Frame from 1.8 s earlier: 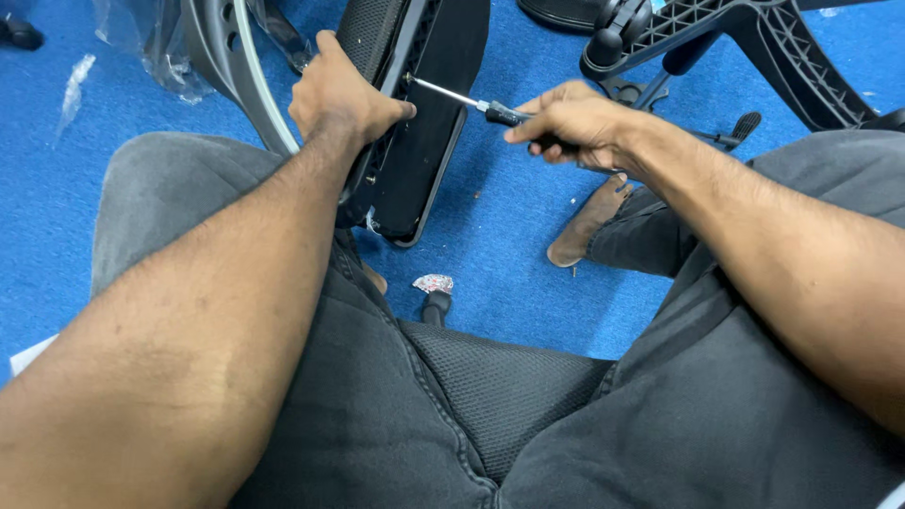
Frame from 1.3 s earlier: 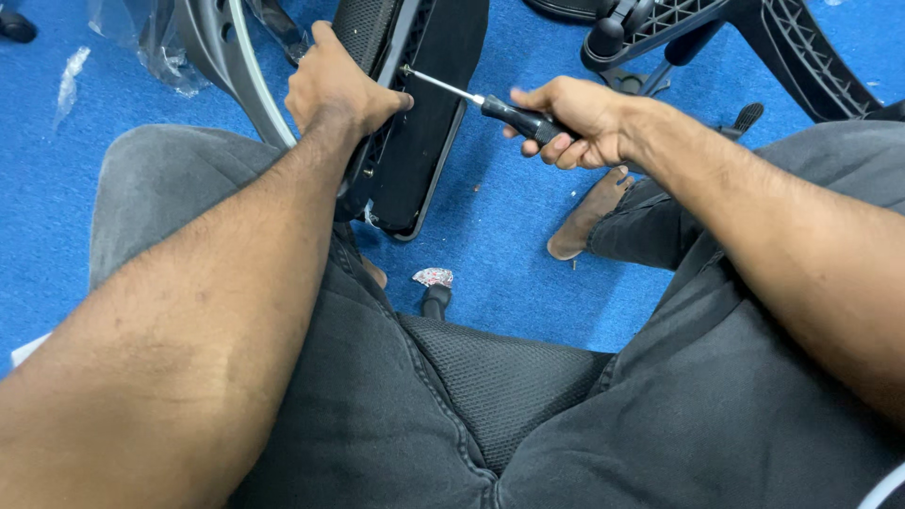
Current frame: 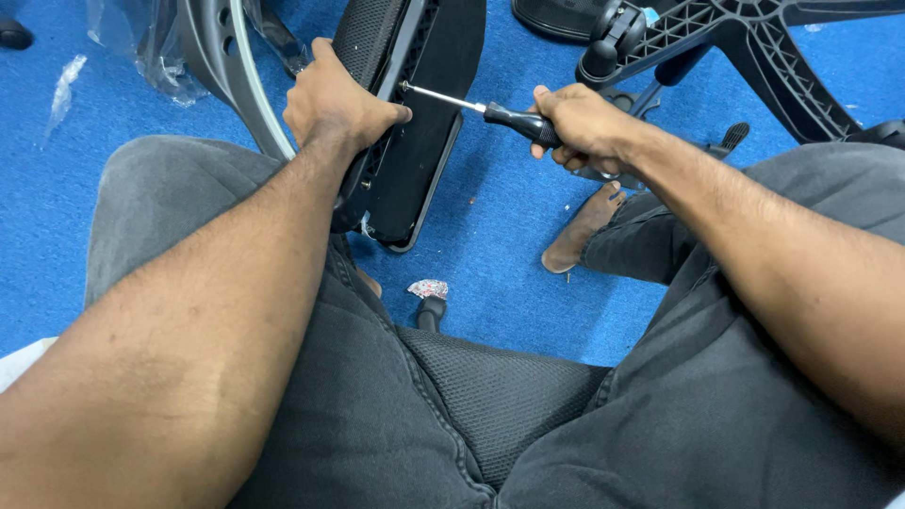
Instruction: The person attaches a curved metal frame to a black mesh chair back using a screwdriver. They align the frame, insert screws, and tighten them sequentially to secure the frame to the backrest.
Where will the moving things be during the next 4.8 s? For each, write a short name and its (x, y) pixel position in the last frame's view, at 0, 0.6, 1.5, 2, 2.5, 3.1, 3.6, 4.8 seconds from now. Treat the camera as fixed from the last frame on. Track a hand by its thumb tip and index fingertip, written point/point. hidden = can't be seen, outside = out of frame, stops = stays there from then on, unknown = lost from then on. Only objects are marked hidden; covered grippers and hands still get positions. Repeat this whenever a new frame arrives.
black-handled screwdriver: (493, 113) (500, 124) (492, 146) (495, 150) (497, 136) (502, 116) stops
small metal screw: (404, 86) (412, 105) (414, 103) (413, 107) (414, 104) stops
left hand: (404, 117)/(330, 51) (411, 137)/(339, 78) (413, 139)/(338, 74) (413, 136)/(339, 73) (416, 128)/(344, 74) (413, 126)/(338, 70) (412, 120)/(335, 79) (417, 115)/(340, 88)
right hand: (530, 94)/(533, 138) (517, 148)/(537, 118) (515, 144)/(526, 165) (517, 133)/(524, 172) (524, 156)/(533, 153) (528, 128)/(538, 119) (521, 143)/(540, 129) (525, 134)/(537, 117)

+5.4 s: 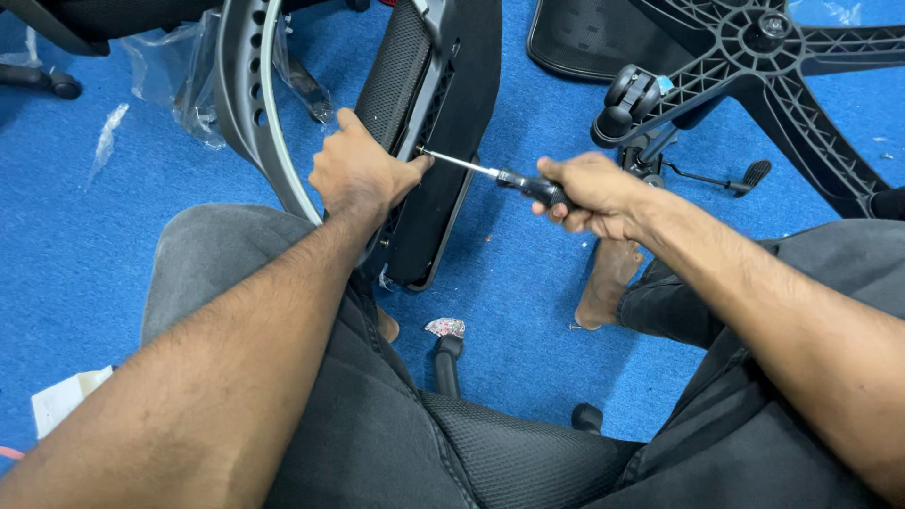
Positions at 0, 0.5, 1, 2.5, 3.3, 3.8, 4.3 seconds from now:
left hand: (428, 159)/(351, 133) (432, 159)/(351, 132) (429, 159)/(351, 130) (436, 168)/(358, 138) (440, 179)/(369, 131) (430, 134)/(415, 118) (441, 101)/(438, 78)
right hand: (539, 161)/(534, 191) (530, 180)/(522, 190) (534, 181)/(526, 187) (524, 217)/(526, 233) (477, 196)/(483, 214) (523, 105)/(512, 116) (534, 73)/(524, 82)

